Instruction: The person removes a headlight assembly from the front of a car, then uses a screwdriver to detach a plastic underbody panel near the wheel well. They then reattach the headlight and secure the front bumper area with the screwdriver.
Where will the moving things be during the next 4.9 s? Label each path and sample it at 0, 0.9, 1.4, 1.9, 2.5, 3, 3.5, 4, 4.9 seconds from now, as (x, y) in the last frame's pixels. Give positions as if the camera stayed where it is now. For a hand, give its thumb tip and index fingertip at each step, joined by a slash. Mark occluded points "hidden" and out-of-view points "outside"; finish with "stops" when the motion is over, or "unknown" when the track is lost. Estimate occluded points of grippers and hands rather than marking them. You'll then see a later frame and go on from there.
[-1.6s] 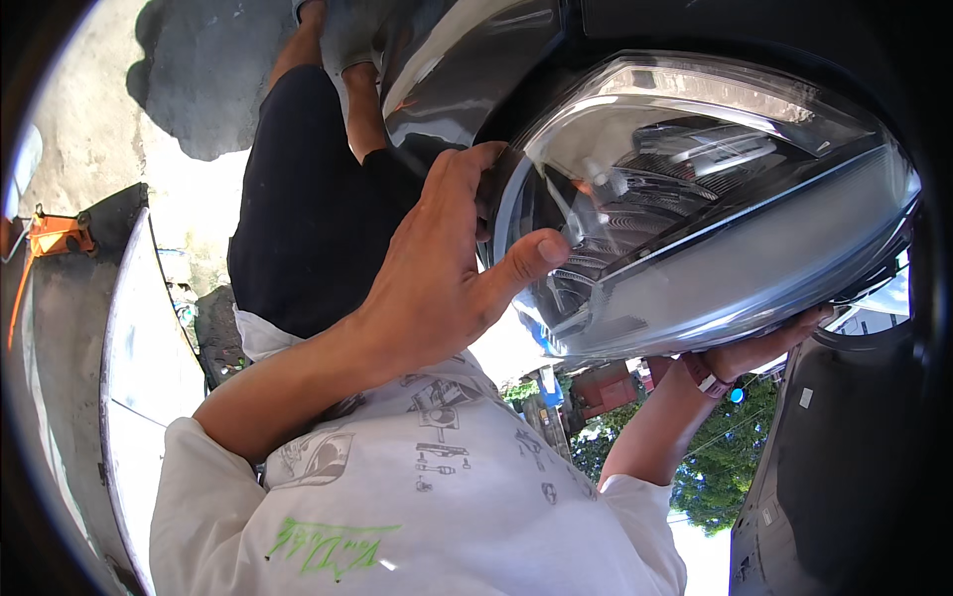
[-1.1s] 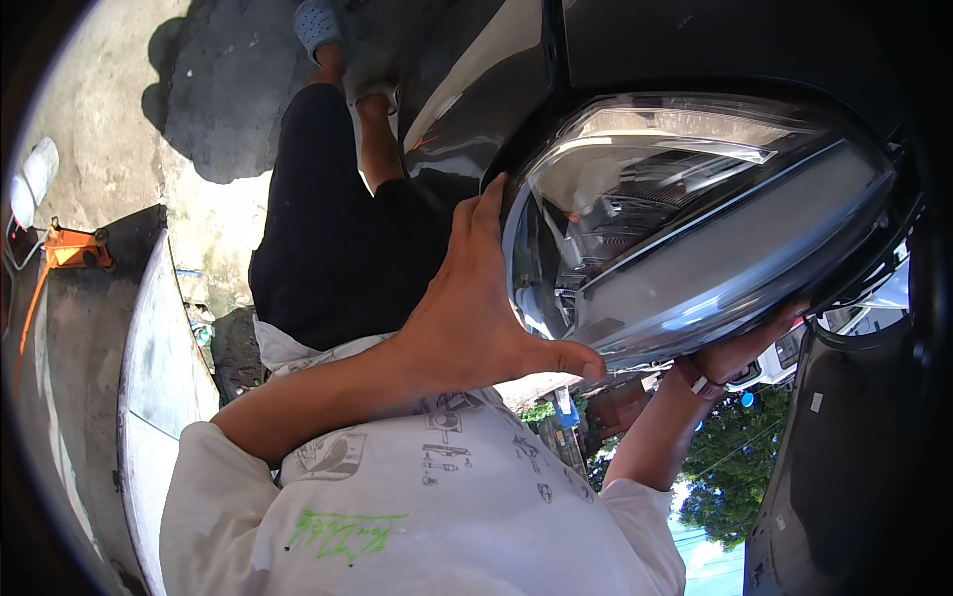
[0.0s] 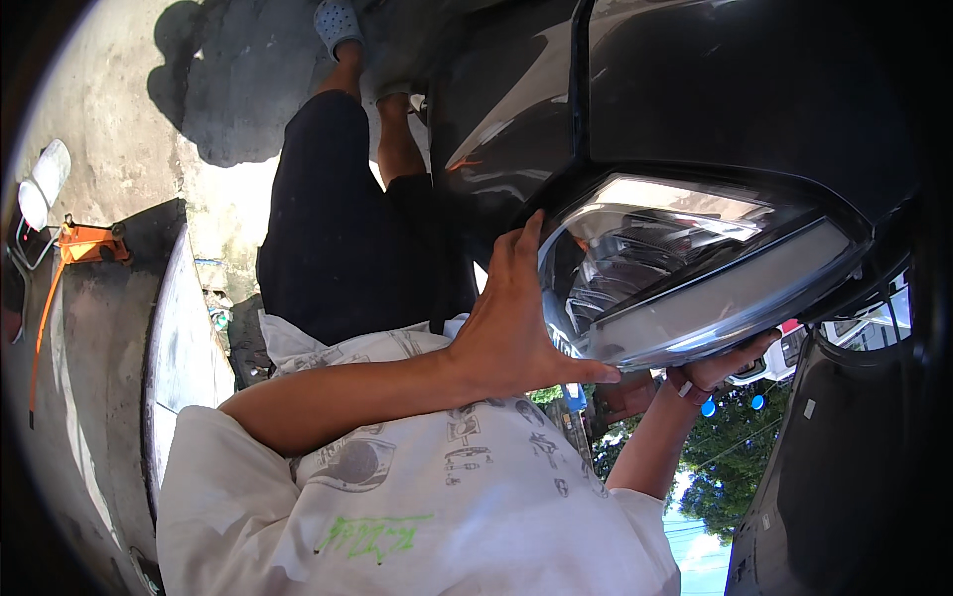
clear headlight assembly: (692, 268) (678, 248) (673, 239) (667, 249) (662, 237) (687, 240) (689, 245) (697, 251) (687, 254)
left hand: (603, 378)/(531, 215) (569, 364)/(504, 207) (563, 355)/(499, 205) (576, 356)/(504, 199) (570, 354)/(499, 200) (553, 344)/(502, 187) (568, 341)/(516, 178) (554, 327)/(505, 171) (580, 354)/(519, 187)
right hand: (774, 341)/(757, 292) (751, 325)/(749, 268) (749, 311)/(750, 253) (745, 311)/(744, 264) (741, 308)/(739, 251) (825, 261)/(817, 238) (847, 208)/(847, 207) (848, 187)/(862, 186) (855, 208)/(864, 190)

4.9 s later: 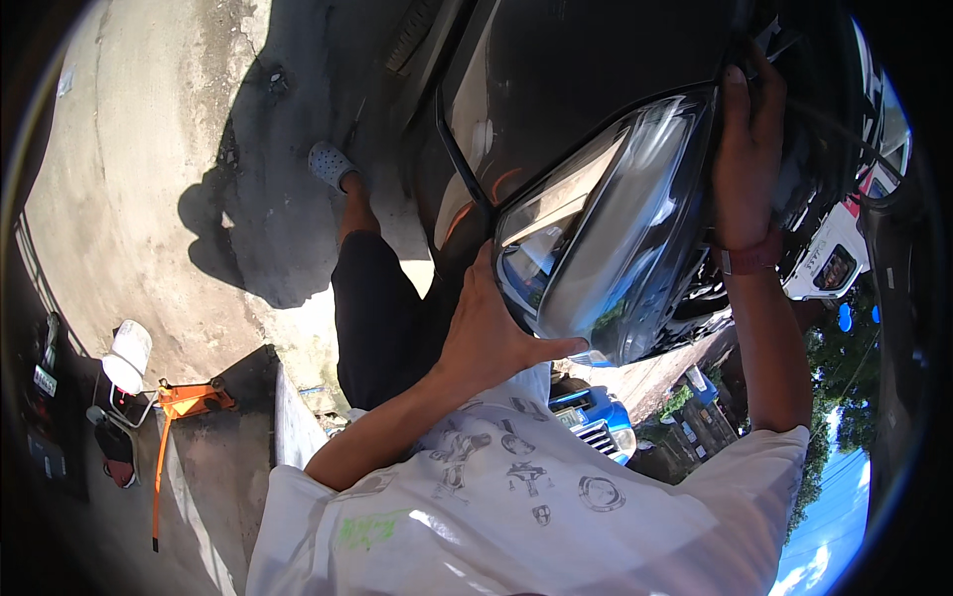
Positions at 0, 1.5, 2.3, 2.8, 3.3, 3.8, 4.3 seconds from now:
clear headlight assembly: (608, 231) (612, 236) (626, 251) (634, 240) (641, 232) (590, 215) (581, 219)
dark front bumper: (447, 201) (447, 201) (427, 162) (461, 286) (466, 281) (453, 251) (456, 241)
left hand: (580, 346)/(490, 245) (467, 260)/(456, 242) (491, 246)/(484, 208) (480, 240)/(470, 193) (475, 234)/(473, 196) (464, 235)/(464, 191) (466, 226)/(460, 187)
right hand: (733, 73)/(745, 43) (737, 79)/(748, 51) (759, 107)/(769, 65) unknown

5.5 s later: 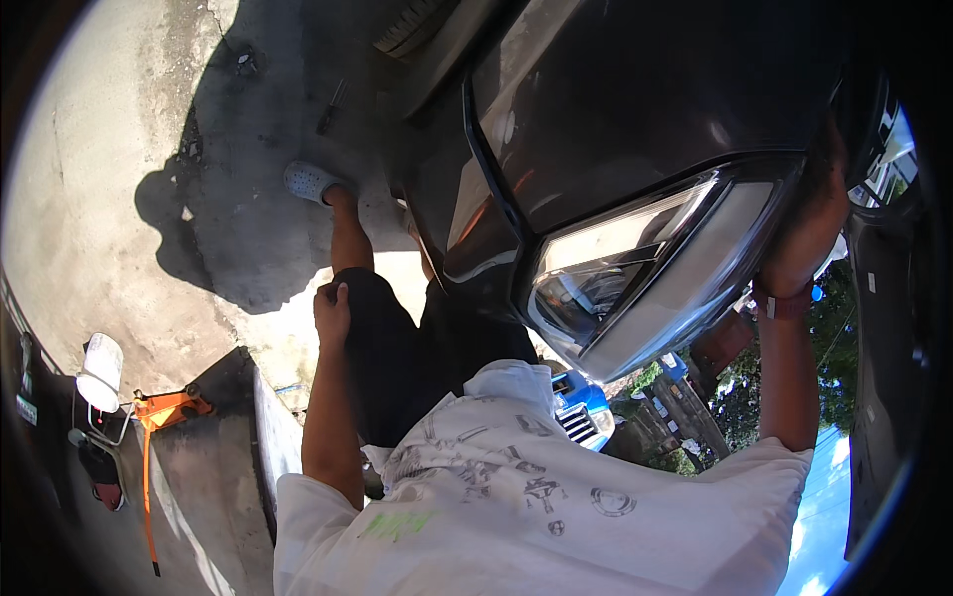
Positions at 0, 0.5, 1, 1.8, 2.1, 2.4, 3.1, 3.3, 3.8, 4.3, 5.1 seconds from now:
clear headlight assembly: (655, 268) (652, 278) (614, 233) (576, 285) stops
dark front bumper: (465, 223) (465, 223) (465, 223) (465, 223) (465, 223) (465, 223) (465, 223) (465, 223) (465, 223) (465, 223) (431, 212)
left hand: (341, 282)/(334, 283) (302, 282)/(301, 282) (298, 281)/(295, 279) (331, 335)/(318, 327) (297, 342)/(286, 334) (294, 327)/(278, 321) (280, 344)/(278, 335) (230, 304)/(224, 294) (312, 196)/(338, 140) (417, 228)/(475, 164) (435, 160)/(482, 109)
right hand: (843, 163)/(817, 101) (842, 179)/(820, 126) (819, 124)/(790, 77) (710, 379)/(738, 331) (584, 416)/(598, 393) (614, 395)/(631, 382) (565, 410)/(573, 395) (502, 379)/(494, 356) (418, 326)/(462, 302) (418, 320)/(466, 292) (404, 323)/(445, 303)

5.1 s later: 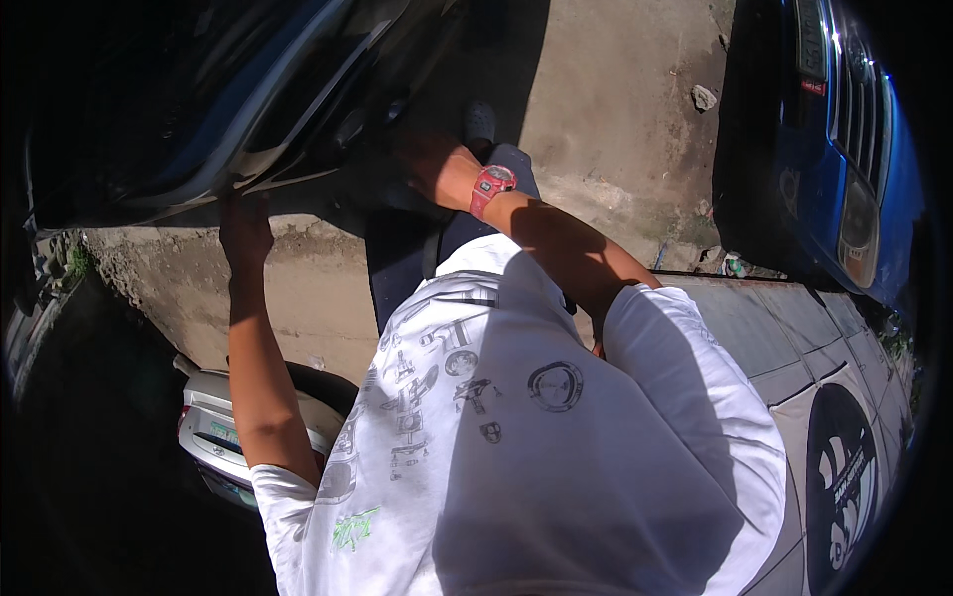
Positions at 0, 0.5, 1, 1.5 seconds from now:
dark front bumper: (335, 149) (332, 120) (302, 90) (311, 95)
left hand: (263, 195)/(238, 180) (231, 180)/(199, 184) (194, 155)/(169, 164) (200, 144)/(177, 152)
right hand: (409, 182)/(390, 146) (412, 230)/(424, 207) (434, 205)/(434, 177) (431, 181)/(428, 160)

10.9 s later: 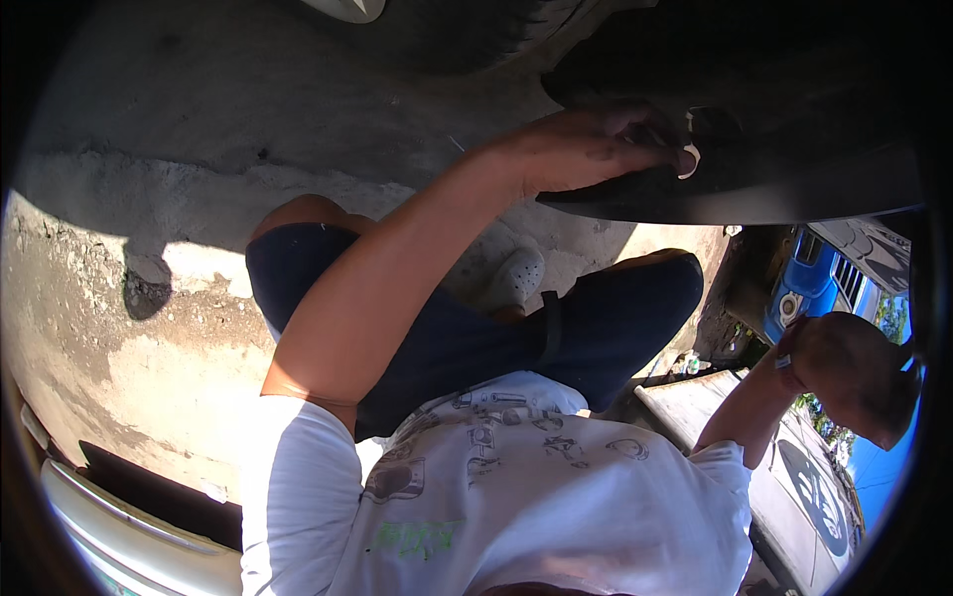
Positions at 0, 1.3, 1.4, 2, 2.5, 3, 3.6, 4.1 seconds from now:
dark front bumper: (744, 171) (787, 141) (787, 141) (745, 52) (800, 196) (812, 227) (848, 261) (833, 228)
orange and black screwdriver: hidden (416, 155) (419, 149) (459, 126) (482, 174) (558, 151) (577, 153) (507, 219)
left hand: (670, 155)/(663, 146) (546, 85)/(417, 38) (658, 91)/outside (654, 84)/(650, 44) (709, 133)/(676, 88) (662, 220)/(681, 179) (700, 219)/(717, 198) (699, 106)/(693, 71)
right hand: (824, 412)/(851, 379) (414, 169)/(416, 158) (417, 162)/(423, 144) (474, 135)/(471, 127) (484, 177)/(484, 167) (543, 152)/(558, 139) (602, 148)/(584, 130) (603, 172)/(602, 155)

